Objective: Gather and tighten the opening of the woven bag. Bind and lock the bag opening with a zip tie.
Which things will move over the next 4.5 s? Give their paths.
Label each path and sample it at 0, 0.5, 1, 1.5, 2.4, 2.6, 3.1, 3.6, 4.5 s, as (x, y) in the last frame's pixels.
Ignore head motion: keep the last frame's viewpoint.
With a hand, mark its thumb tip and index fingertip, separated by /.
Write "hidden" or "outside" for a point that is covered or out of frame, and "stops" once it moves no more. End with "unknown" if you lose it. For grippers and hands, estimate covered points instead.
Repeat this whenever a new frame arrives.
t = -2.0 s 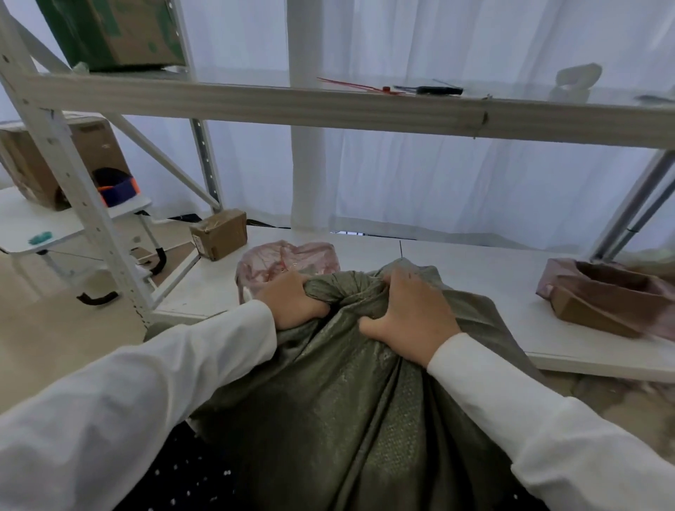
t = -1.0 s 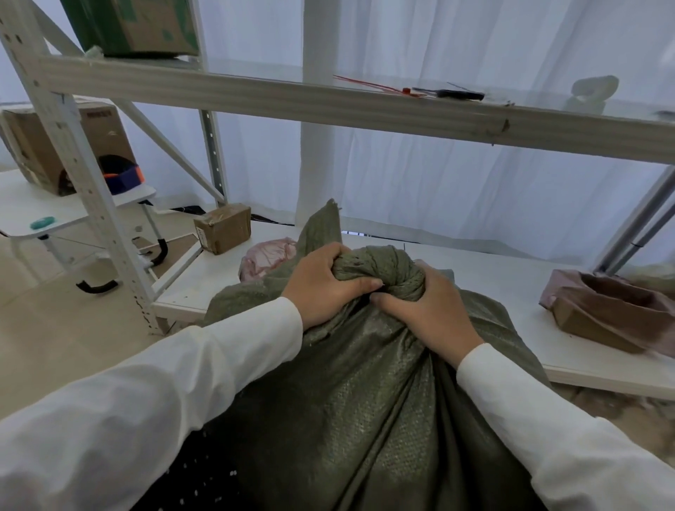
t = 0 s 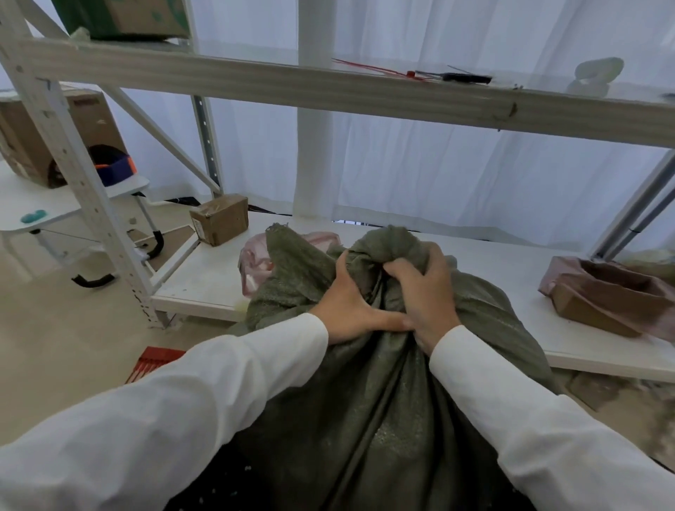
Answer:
green woven bag: (385, 374) (386, 372) (391, 374) (379, 377) (403, 376) (405, 376) (402, 376) (393, 363) (402, 358)
left hand: (416, 322)/(366, 253) (399, 313)/(387, 310) (413, 326)/(408, 301) (402, 326)/(399, 292) (423, 313)/(417, 274) (425, 311)/(418, 268) (419, 318)/(413, 282) (402, 319)/(411, 304) (411, 316)/(407, 279)
right hand: (384, 257)/(395, 251) (371, 289)/(393, 257) (356, 285)/(368, 251) (341, 288)/(353, 266) (380, 282)/(391, 268) (401, 259)/(406, 267) (418, 210)/(405, 225) (392, 213)/(386, 205) (400, 99)/(396, 86)

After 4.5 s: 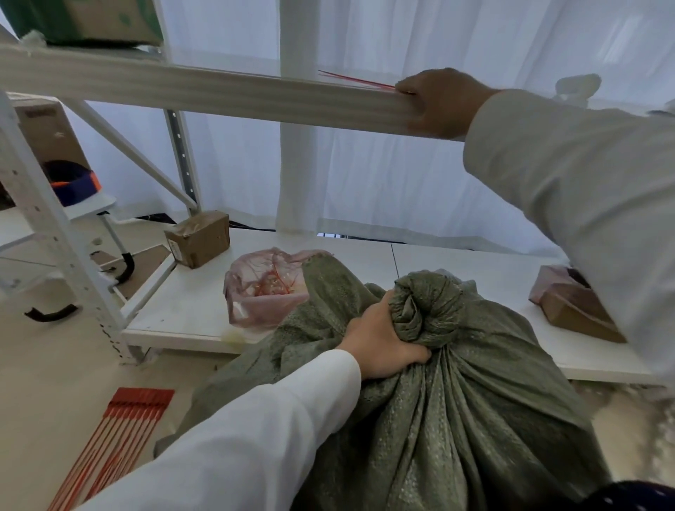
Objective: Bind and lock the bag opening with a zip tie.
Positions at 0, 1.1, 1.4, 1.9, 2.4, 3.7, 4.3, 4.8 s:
green woven bag: (427, 400) (425, 412) (425, 415) (422, 412) (424, 405) (424, 395) (428, 402) (435, 399)
red zip tie: (369, 82) (381, 238) (396, 241) (418, 228) (462, 322) (385, 217) (377, 213) (391, 203)
left hand: (435, 353)/(422, 307) (410, 357)/(417, 335) (413, 355)/(421, 331) (438, 354)/(442, 322) (430, 345)/(435, 323) (424, 337)/(429, 316) (429, 332)/(380, 330) (426, 338)/(385, 345)
right hand: (407, 115)/(401, 101) (395, 323)/(421, 301) (405, 326)/(419, 310) (445, 289)/(448, 301) (447, 360)/(454, 351) (406, 304)/(417, 281) (391, 293)/(423, 284) (412, 334)/(405, 292)

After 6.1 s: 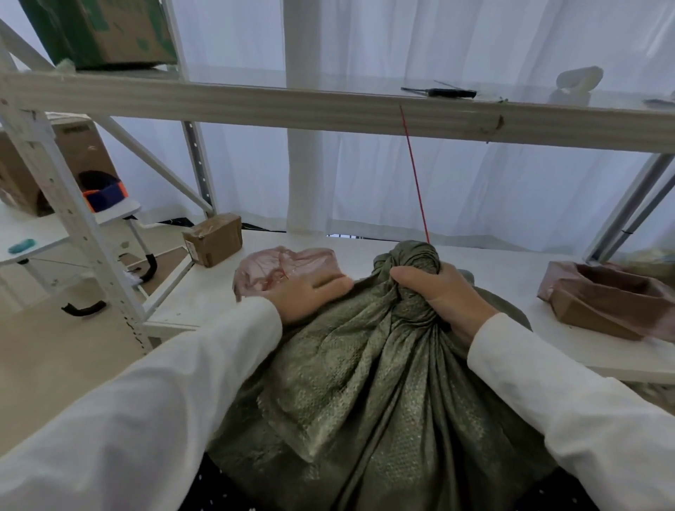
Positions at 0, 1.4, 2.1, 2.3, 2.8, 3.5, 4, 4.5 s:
green woven bag: (390, 377) (409, 392) (414, 404) (410, 403) (417, 388) (423, 387) (424, 386) (412, 374)
red zip tie: (417, 188) (417, 178) (308, 261) (285, 279) (431, 176) (387, 181) (440, 188) (371, 293)
left hand: (359, 281)/(362, 281) (454, 347)/(414, 288) (419, 338)/(397, 318) (409, 341)/(399, 323) (441, 330)/(426, 296) (458, 328)/(449, 296) (459, 327)/(444, 296) (424, 314)/(426, 301)
right hand: (384, 272)/(387, 279) (372, 280)/(393, 268) (378, 357)/(381, 275) (371, 352)/(369, 275) (424, 272)/(413, 257) (379, 303)/(402, 262) (464, 239)/(441, 264) (428, 309)/(413, 314)

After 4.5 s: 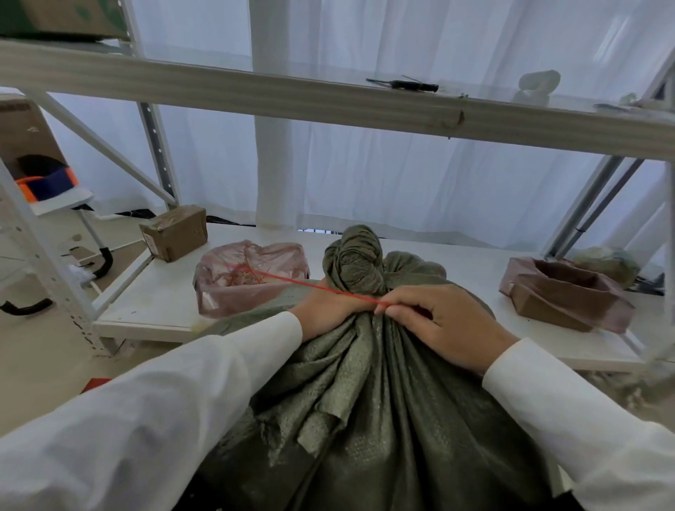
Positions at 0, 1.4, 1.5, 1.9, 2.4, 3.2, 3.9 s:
green woven bag: (369, 371) (379, 378) (379, 379) (379, 377) (379, 378) (379, 377) (387, 389)
red zip tie: (327, 289) (344, 306) (343, 307) (351, 303) (344, 302) (339, 307) (337, 330)
left hand: (383, 310)/(385, 296) (393, 298)/(393, 290) (387, 296)/(390, 289) (380, 291)/(387, 282) (380, 288)/(387, 278) (380, 291)/(389, 283) (405, 314)/(396, 290)
right hand: (383, 305)/(370, 310) (403, 310)/(410, 303) (410, 310)/(407, 310) (434, 307)/(432, 292) (435, 266)/(438, 273) (399, 269)/(398, 288) (406, 280)/(396, 276)

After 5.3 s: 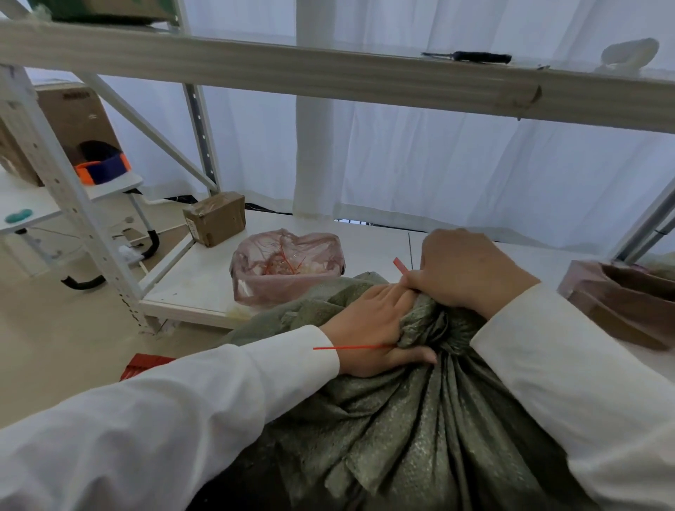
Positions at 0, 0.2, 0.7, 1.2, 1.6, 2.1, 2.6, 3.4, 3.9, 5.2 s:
red zip tie: (380, 346) (384, 350) (381, 349) (377, 330) (377, 311) (371, 302) (363, 304) (389, 283) (376, 278) (392, 280)
left hand: (447, 340)/(435, 281) (449, 344)/(435, 277) (447, 346)/(434, 308) (438, 336)/(420, 331) (419, 314)/(427, 320) (406, 298)/(415, 305) (396, 329)/(391, 358) (412, 294)/(428, 297) (382, 272)/(399, 294) (421, 286)/(416, 287)
right hand: (399, 271)/(433, 274) (411, 259)/(424, 273) (384, 273)/(374, 268) (378, 310)/(381, 314) (387, 329)/(384, 295) (377, 304)/(388, 303) (364, 303)/(368, 313) (394, 258)/(395, 260) (401, 300)/(405, 293) (393, 262)/(396, 271)

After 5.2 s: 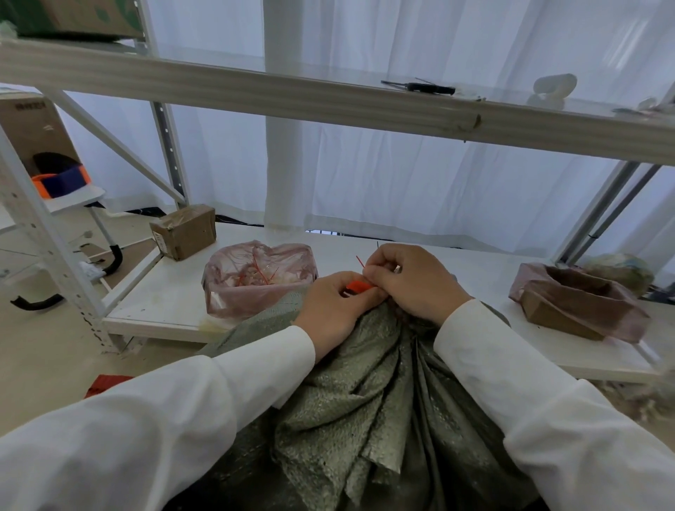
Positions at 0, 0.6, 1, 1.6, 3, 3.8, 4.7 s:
left hand: (386, 288)/(382, 289) (381, 287)/(377, 297) (376, 287)/(370, 297) (379, 288)/(372, 295) (365, 266)/(372, 280) (350, 242)/(367, 270) (357, 246)/(363, 270)
right hand: (361, 267)/(363, 275) (379, 289)/(401, 254) (380, 301)/(383, 266) (384, 303)/(378, 274) (368, 285)/(374, 290) (377, 292)/(386, 305) (373, 293)/(374, 302)

